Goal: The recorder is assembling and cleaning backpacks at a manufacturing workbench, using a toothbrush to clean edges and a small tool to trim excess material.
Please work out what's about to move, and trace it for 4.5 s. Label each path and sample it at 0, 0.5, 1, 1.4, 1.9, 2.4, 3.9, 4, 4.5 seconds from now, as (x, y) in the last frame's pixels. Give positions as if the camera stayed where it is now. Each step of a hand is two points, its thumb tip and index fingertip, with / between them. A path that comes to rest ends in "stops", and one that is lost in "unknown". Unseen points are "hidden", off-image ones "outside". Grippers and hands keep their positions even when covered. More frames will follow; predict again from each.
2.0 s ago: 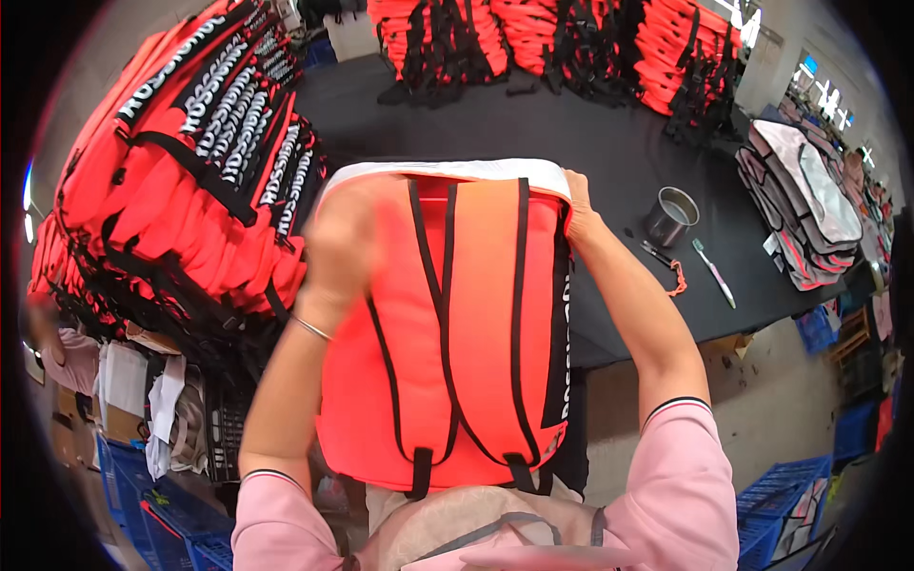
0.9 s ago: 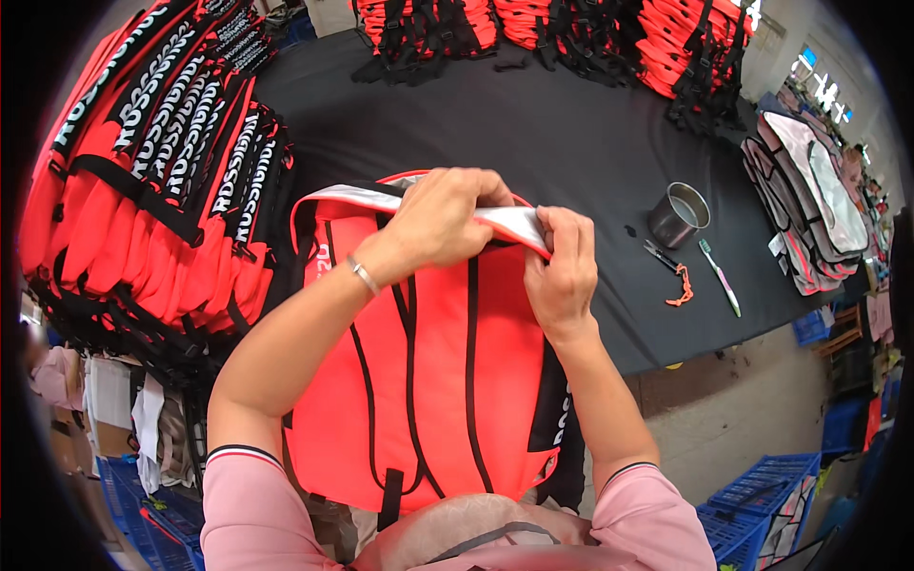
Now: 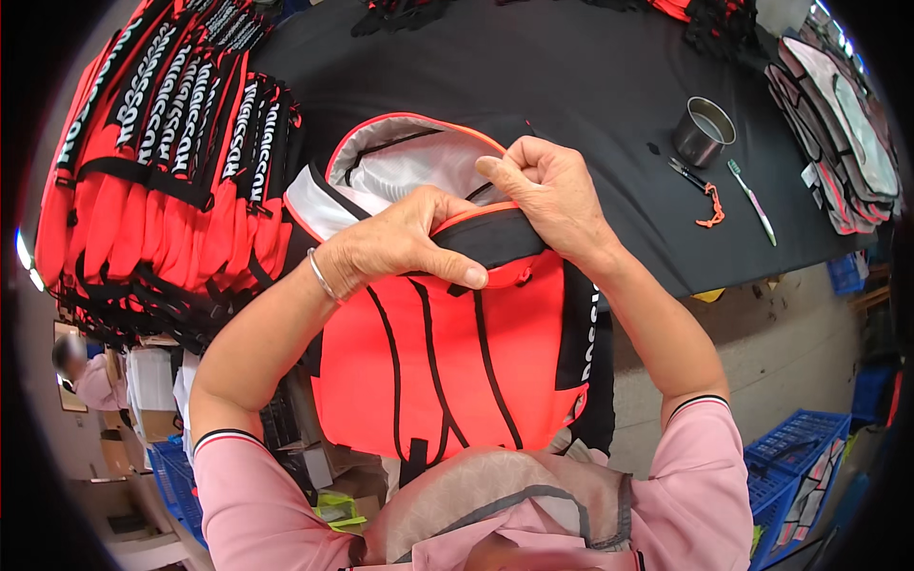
neon red backpack: (450, 307) (464, 306) (441, 293) (419, 283) (368, 329) (305, 413) (442, 253) (458, 260) (459, 268)
left hand: (488, 285)/(502, 252) (488, 286)/(482, 278) (344, 163)/(347, 121) (304, 157)/(292, 141) (292, 202)/(270, 171) (275, 374)/(297, 384) (293, 161)/(267, 140) (334, 176)/(321, 147) (400, 210)/(408, 181)
right hand: (485, 158)/(504, 194) (454, 172)/(483, 189) (540, 133)/(547, 163) (578, 56)/(586, 82) (324, 182)/(297, 166) (331, 375)/(346, 356) (495, 67)/(499, 41) (512, 82)/(511, 59) (532, 164)/(500, 139)

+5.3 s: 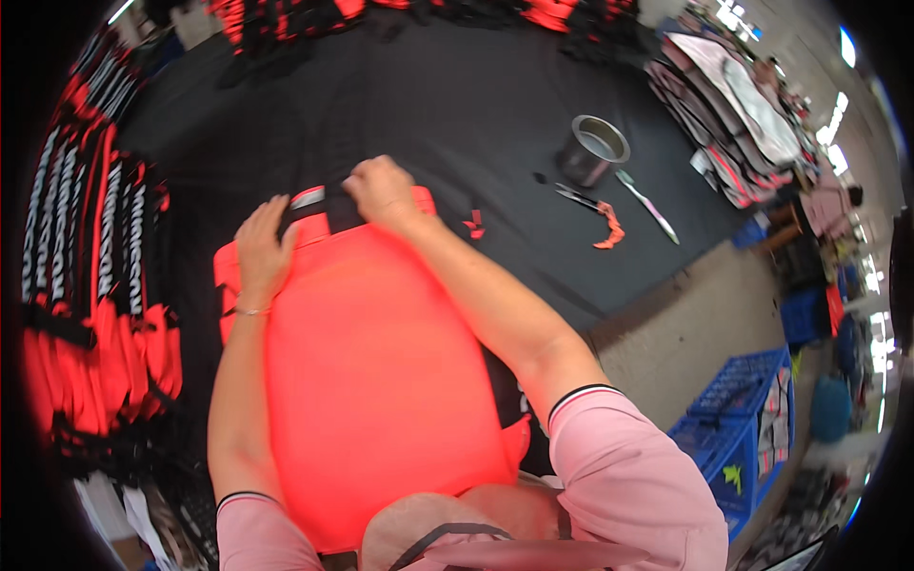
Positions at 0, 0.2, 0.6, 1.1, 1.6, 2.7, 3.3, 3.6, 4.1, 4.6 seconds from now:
neon red backpack: (371, 364) (385, 356) (373, 368) (365, 402) (366, 397) (363, 398) (366, 395) (366, 395) (383, 386) (382, 382)
thread snips with orange cord: (583, 200) (583, 200) (577, 204) (453, 221) (467, 226) (398, 263) (439, 163) (396, 189) (415, 202) (407, 241)
left hand: (298, 223)/(287, 195) (292, 229)/(280, 199) (413, 252)/(387, 209) (428, 315)/(410, 275) (410, 267)/(400, 260) (378, 279)/(377, 295) (513, 362)/(488, 372) (520, 351)/(502, 350) (370, 252)/(354, 242) (371, 231)/(371, 264)
right hand: (354, 185)/(361, 180) (414, 208)/(415, 197) (583, 219)/(586, 200) (439, 250)/(455, 209) (443, 256)/(456, 224) (410, 258)/(403, 244) (419, 185)/(424, 166) (393, 199)/(408, 184) (398, 212)/(405, 190) (413, 247)/(417, 228)

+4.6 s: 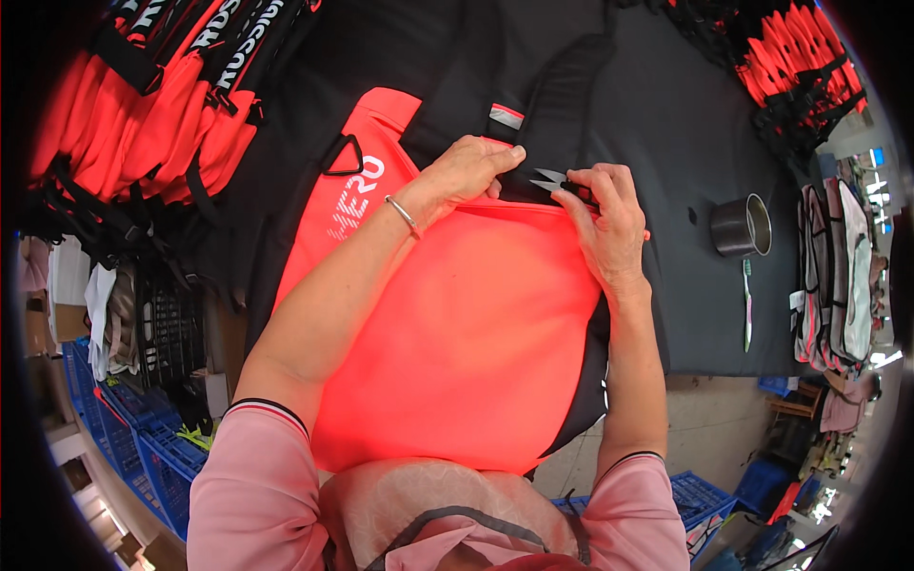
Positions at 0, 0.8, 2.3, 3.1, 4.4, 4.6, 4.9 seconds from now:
thread snips with orange cord: (560, 183) (547, 172) (575, 161) (562, 176) (565, 156) stops
left hand: (524, 149)/(503, 180) (521, 145)/(506, 178) (519, 165)/(511, 165) (510, 155)/(500, 167) (492, 197)/(484, 193) (493, 192)/(481, 194) (486, 216)/(477, 214)
right hand: (560, 192)/(576, 177) (550, 179)/(564, 168) (570, 168)/(585, 161) (560, 185)/(581, 177) (544, 158)/(574, 140) stops

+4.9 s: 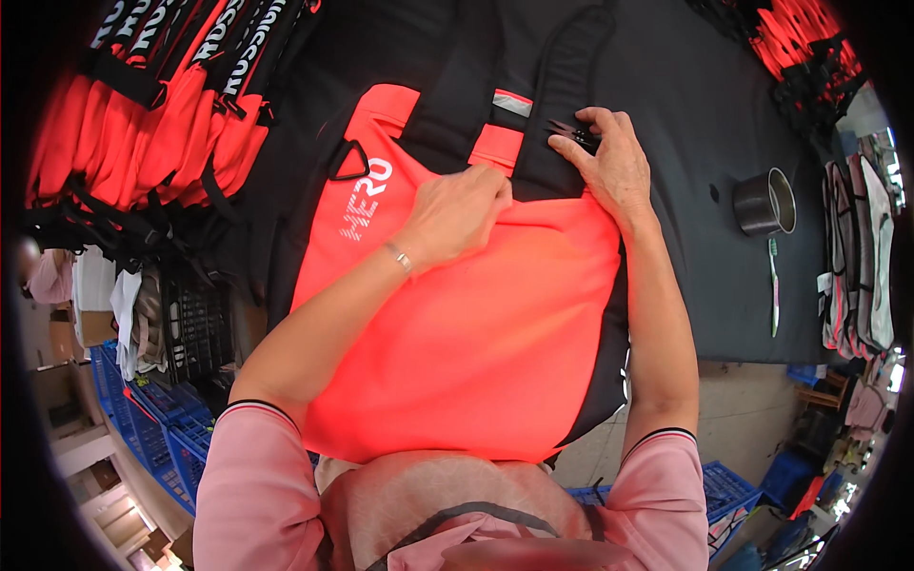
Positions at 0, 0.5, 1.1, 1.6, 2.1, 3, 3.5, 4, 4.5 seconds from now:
thread snips with orange cord: (577, 134) (572, 139) (557, 164) (513, 183) (559, 175) (558, 175) (557, 174) (472, 154) (500, 146)
left hand: (500, 198)/(491, 196) (488, 182)/(488, 176) (488, 181)/(487, 174) (492, 180)/(486, 177) (433, 164)/(442, 145) (453, 161)/(456, 153) (436, 161)/(438, 158) (441, 162)/(438, 156) (429, 221)/(424, 216)
right hand: (555, 140)/(583, 119) (552, 144)/(581, 122) (553, 170)/(572, 160) (522, 185)/(539, 177) (536, 189)/(575, 165) (545, 182)/(572, 171) (545, 180)/(568, 163) (478, 162)/(491, 143) (491, 167)/(506, 137)

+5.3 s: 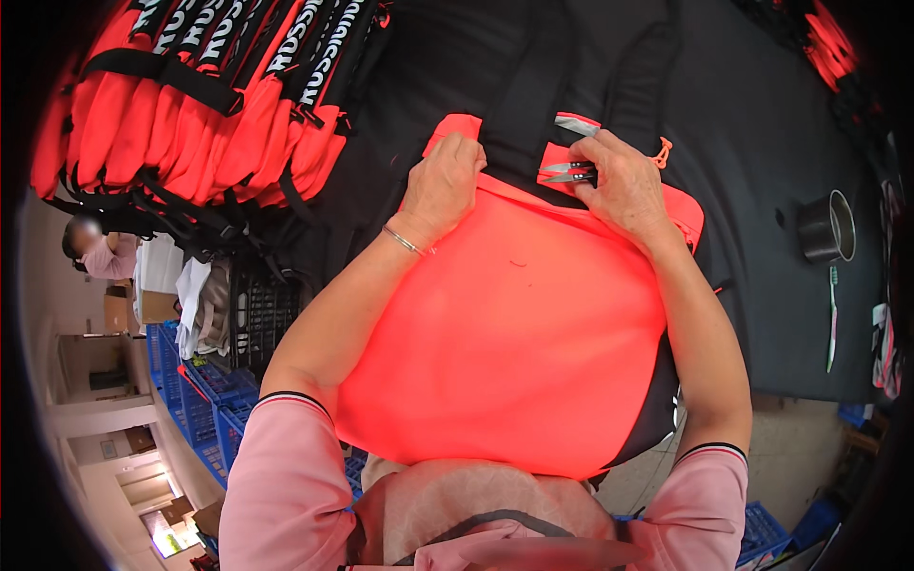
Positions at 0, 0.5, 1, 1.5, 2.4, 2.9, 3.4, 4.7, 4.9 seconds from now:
neon red backpack: (511, 307) (516, 304) (514, 303) (513, 293) (503, 303) (508, 349) (512, 324) (502, 330) (499, 340)
thread snips with orange cord: (571, 173) (512, 147) (502, 152) (706, 111) (640, 132) (700, 277) (622, 306) (671, 393) (657, 415)
left hand: (480, 162)/(474, 160) (473, 163)/(467, 158) (468, 163)/(463, 162) (595, 267)/(594, 207) (462, 114)/(473, 103) (590, 335)/(617, 250) (560, 385)/(569, 362) (519, 405)/(554, 405) (469, 412)/(481, 400)
right hand: (580, 180)/(582, 160) (508, 158)/(531, 143) (512, 146)/(532, 133) (686, 102)/(694, 115) (610, 133)/(623, 81) (644, 238)/(657, 222) (597, 311)/(595, 302) (628, 385)/(656, 362) (621, 411)/(631, 393)

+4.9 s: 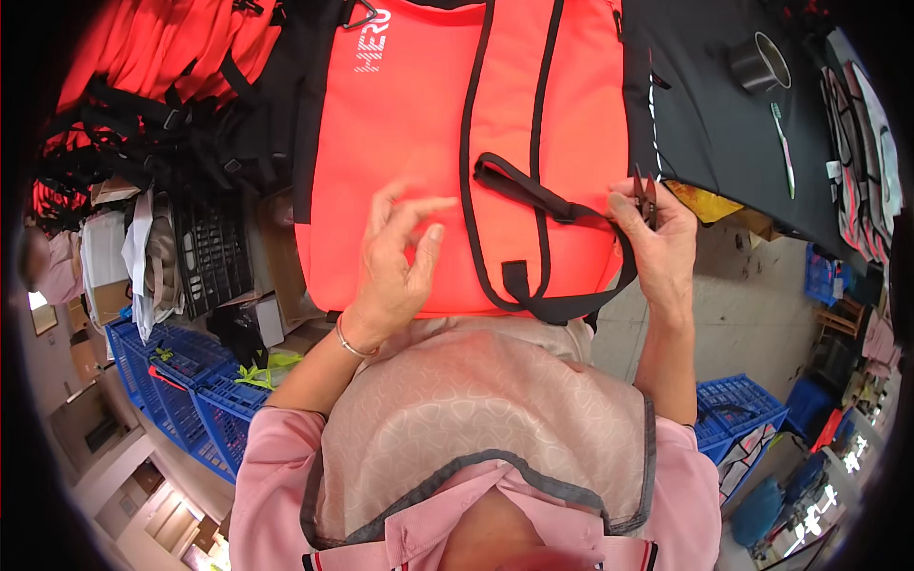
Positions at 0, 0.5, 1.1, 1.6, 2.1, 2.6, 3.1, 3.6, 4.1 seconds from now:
neon red backpack: (464, 157) (465, 158) (465, 157) (460, 162) (467, 142) (467, 133) (456, 128) (468, 130) (472, 133)
thread snips with orange cord: (646, 203) (667, 278) (592, 185) (579, 182) (576, 219) (618, 102) outside outside outside
left hand: (449, 242)/(458, 227) (500, 223)/(484, 206) (522, 259)/(524, 210) (493, 228)/(506, 207) (515, 257)/(521, 232) (534, 298)/(543, 285) (428, 31)/(428, 7) outside outside
right hand: (608, 204)/(613, 187) (655, 273)/(662, 241) (547, 184)/(561, 195) (540, 192)/(556, 205) (552, 218)/(561, 232) (605, 84)/(612, 94) outside outside outside

